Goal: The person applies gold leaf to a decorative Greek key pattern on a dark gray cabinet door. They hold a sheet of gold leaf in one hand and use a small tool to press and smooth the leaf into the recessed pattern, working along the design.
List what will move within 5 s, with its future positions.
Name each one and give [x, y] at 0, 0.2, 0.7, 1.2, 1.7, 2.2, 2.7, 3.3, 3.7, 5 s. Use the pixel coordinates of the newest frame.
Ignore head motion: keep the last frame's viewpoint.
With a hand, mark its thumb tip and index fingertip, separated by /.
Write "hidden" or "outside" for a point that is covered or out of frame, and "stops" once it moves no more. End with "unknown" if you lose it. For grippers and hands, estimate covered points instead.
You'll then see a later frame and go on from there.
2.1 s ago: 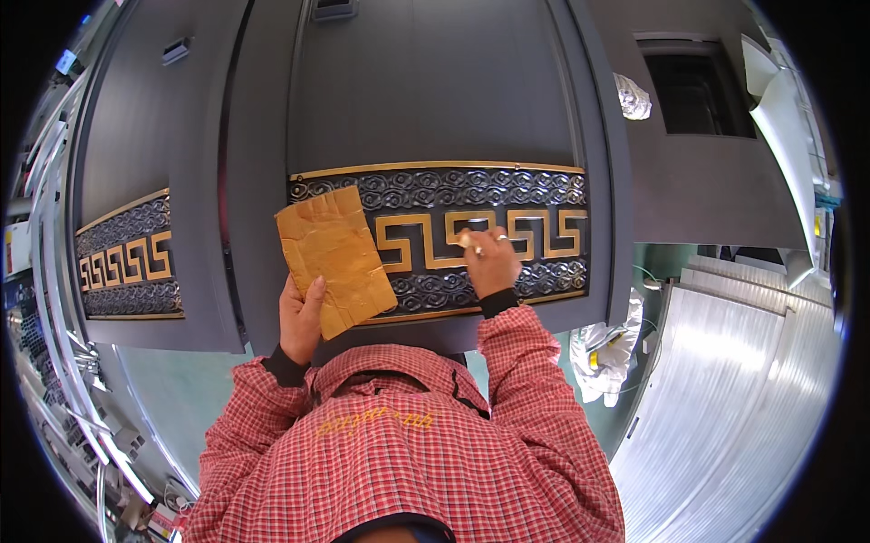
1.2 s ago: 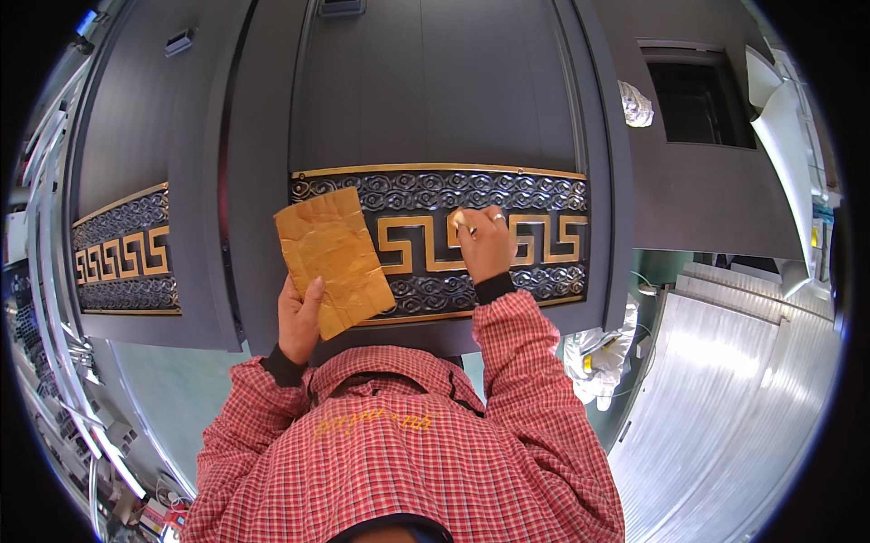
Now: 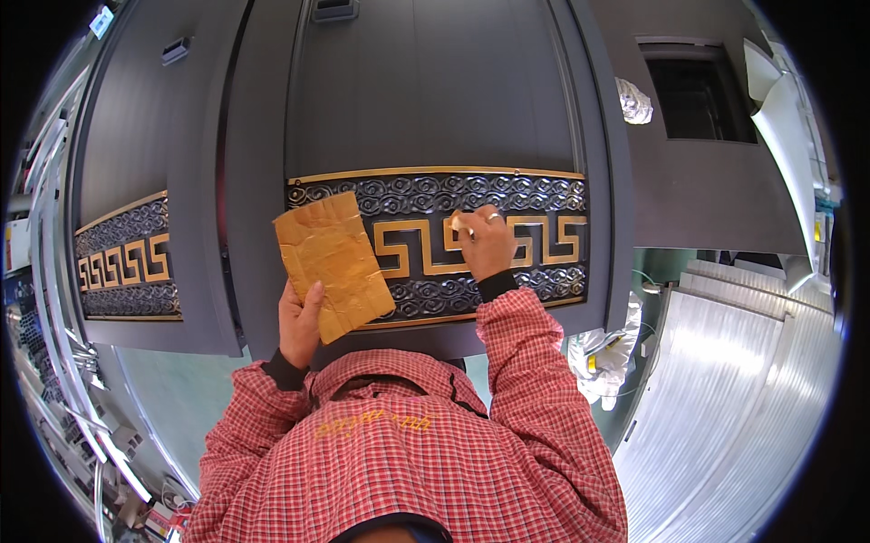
gold-coated cardboard sheet: [327, 266] [327, 265] [331, 265] [336, 265] [340, 265] [346, 265] [343, 265] [467, 348] [558, 394] [539, 300]
small gold-stained sponge applicator: [457, 223] [489, 220] [475, 219] [501, 217] [499, 237] [486, 262] [533, 264] [524, 331] hidden hidden
right hand: [470, 226]/[467, 220] [486, 223]/[486, 217] [483, 225]/[482, 221] [497, 220]/[499, 214] [499, 238]/[501, 234] [498, 267]/[496, 260] [534, 269]/[536, 259] [523, 343]/[520, 332] [553, 384]/[540, 373] [531, 320]/[543, 321]

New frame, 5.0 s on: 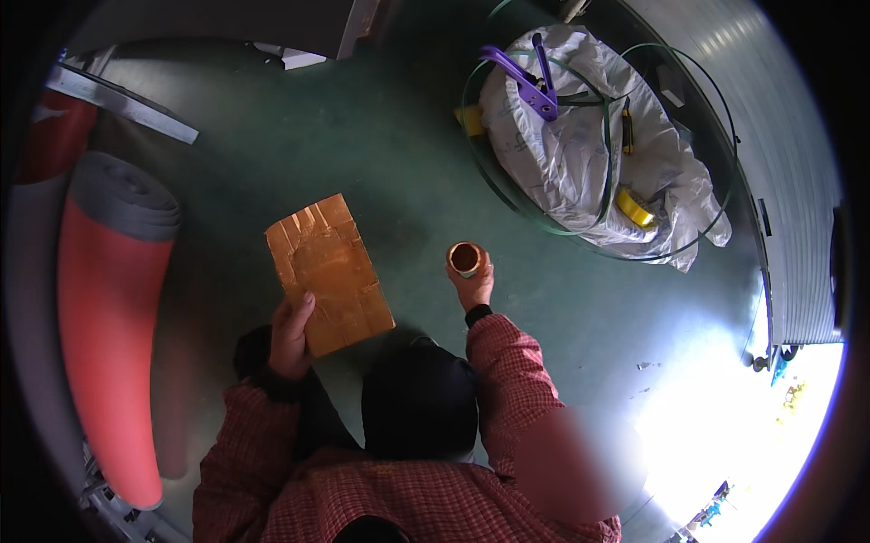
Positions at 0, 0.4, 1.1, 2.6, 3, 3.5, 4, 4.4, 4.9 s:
gold-coated cardboard sheet: [329, 274] [400, 259] [466, 258] [405, 246] [385, 243] [403, 302] outside hidden hidden
small can of gold paint: [465, 259] [506, 255] [497, 262] [489, 240] [476, 260] hidden hidden hidden [428, 331]
left hand: [305, 292]/[320, 276] [376, 274]/[386, 265] [445, 270]/[457, 259] [383, 261]/[394, 250] [362, 259]/[375, 251] [366, 328]/[387, 317] outside unknown
right hand: [447, 268]/[469, 247] [491, 270]/[513, 233] [512, 279]/[515, 238] [478, 256]/[493, 227] [459, 274]/[484, 254] [443, 338]/[430, 307] [468, 509]/[418, 464] unknown

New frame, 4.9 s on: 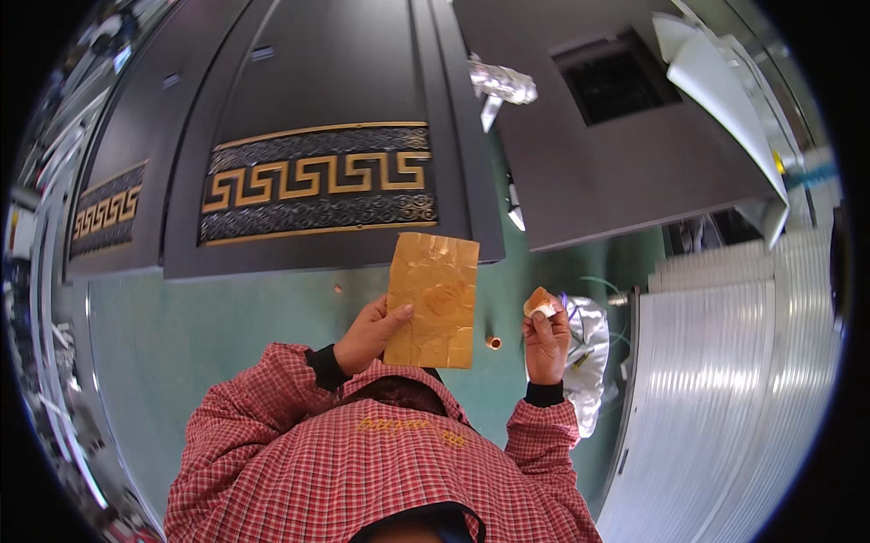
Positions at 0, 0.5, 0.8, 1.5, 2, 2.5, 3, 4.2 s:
gold-coated cardboard sheet: [432, 300] [335, 259] [291, 231] [235, 191] [239, 173] [242, 170] [246, 167] [253, 165]
small gold-stained sponge applicator: [541, 303] [398, 239] [325, 218] [379, 180] [365, 182] [364, 189] [365, 185] [385, 196]
left hand: [406, 306]/[419, 295] [312, 276]/[327, 262] [270, 246]/[284, 232] [217, 205]/[227, 195] [219, 186]/[231, 180] [223, 181]/[234, 175] [228, 178]/[238, 173] [234, 177]/[244, 172]
right hand: [538, 314]/[546, 296] [410, 252]/[405, 226] [336, 227]/[324, 209] [378, 187]/[379, 174] [366, 183]/[366, 175] [367, 190]/[365, 182] [372, 189]/[368, 179] [386, 202]/[386, 195]

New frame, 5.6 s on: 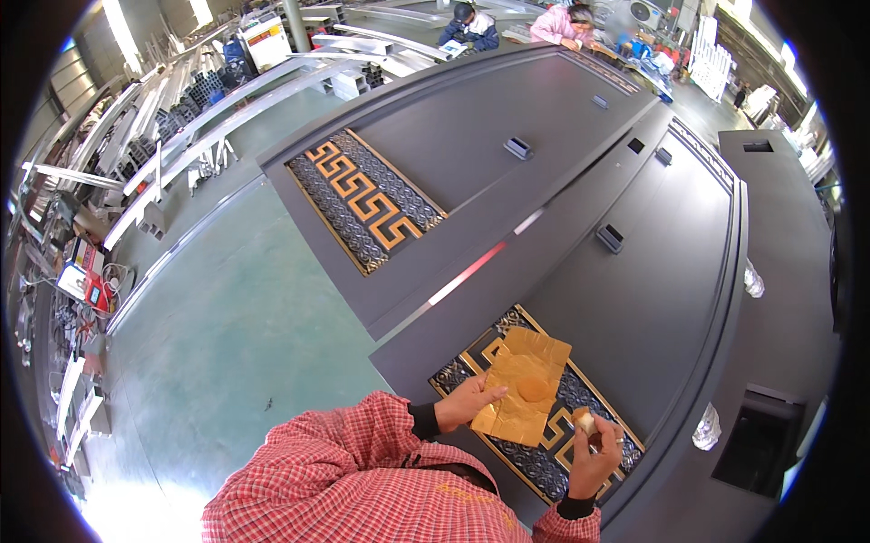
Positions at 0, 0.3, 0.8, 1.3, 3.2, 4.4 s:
gold-coated cardboard sheet: [522, 386] [533, 387] [545, 404] [532, 376] hidden [527, 374]
small gold-stained sponge applicator: [585, 421] [599, 420] [588, 424] [596, 449] [543, 449] [558, 453]
left hand: [505, 386]/[513, 378] [517, 390]/[528, 385] [527, 400]/[537, 395] [513, 377]/[522, 371] unknown
right hand: [578, 430]/[591, 418] [592, 431]/[610, 417] [584, 431]/[593, 419] [590, 455]/[600, 448] [541, 451]/[549, 445] [554, 459]/[565, 450]

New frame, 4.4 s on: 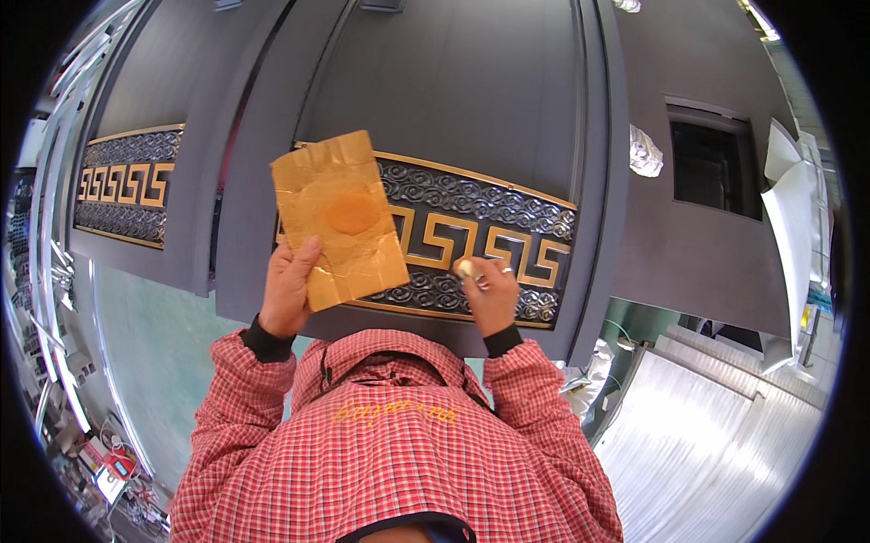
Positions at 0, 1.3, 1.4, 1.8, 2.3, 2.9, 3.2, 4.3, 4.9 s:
gold-coated cardboard sheet: [339, 220] [383, 229] [383, 228] [386, 226] [386, 226] [392, 225] [392, 228] [435, 244] [403, 230]
small gold-stained sponge applicator: [466, 267] [470, 272] [482, 272] [489, 272] [511, 273] [505, 264] [499, 258] [519, 254] [524, 236]
left hand: [314, 238]/[328, 223] [356, 243]/[367, 226] [354, 242]/[367, 226] [358, 238]/[371, 225] [359, 237]/[375, 230] [362, 238]/[375, 227] [363, 241]/[376, 225] [407, 252]/[418, 237] [377, 239]/[387, 227]
right hand: [467, 276]/[472, 260] [473, 278]/[477, 268] [484, 280]/[488, 270] [491, 280]/[494, 271] [509, 278]/[515, 268] [505, 274]/[510, 266] [496, 267]/[503, 257] [523, 264]/[530, 248] [525, 246]/[530, 236]

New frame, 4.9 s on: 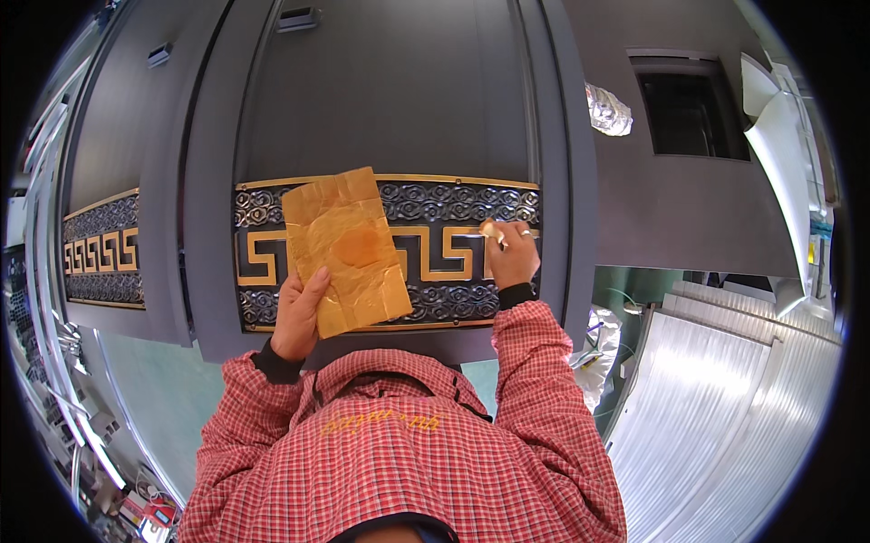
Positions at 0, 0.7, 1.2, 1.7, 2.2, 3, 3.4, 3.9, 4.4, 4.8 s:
gold-coated cardboard sheet: [347, 252] [351, 250] [345, 250] [351, 250] [351, 249] [358, 252] [360, 253] [377, 265] [396, 299] [384, 295]
small gold-stained sponge applicator: [488, 228] [464, 232] [497, 233] [491, 232] [492, 236] [498, 258] [490, 272] [508, 280] [452, 326] [541, 294]
left hand: [321, 268]/[332, 252] [324, 267]/[335, 252] [322, 267]/[333, 253] [324, 268]/[337, 254] [325, 266]/[339, 253] [330, 268]/[341, 249] [331, 270]/[342, 251] [350, 281]/[361, 261] [367, 313]/[382, 293] [358, 313]/[368, 290]
right hand: [491, 238]/[494, 227] [473, 239]/[474, 229] [497, 240]/[501, 230] [495, 239]/[499, 228] [495, 244]/[500, 234] [499, 265]/[500, 256] [496, 281]/[497, 271] [509, 286]/[513, 274] [461, 332]/[461, 321] [540, 307]/[548, 295]

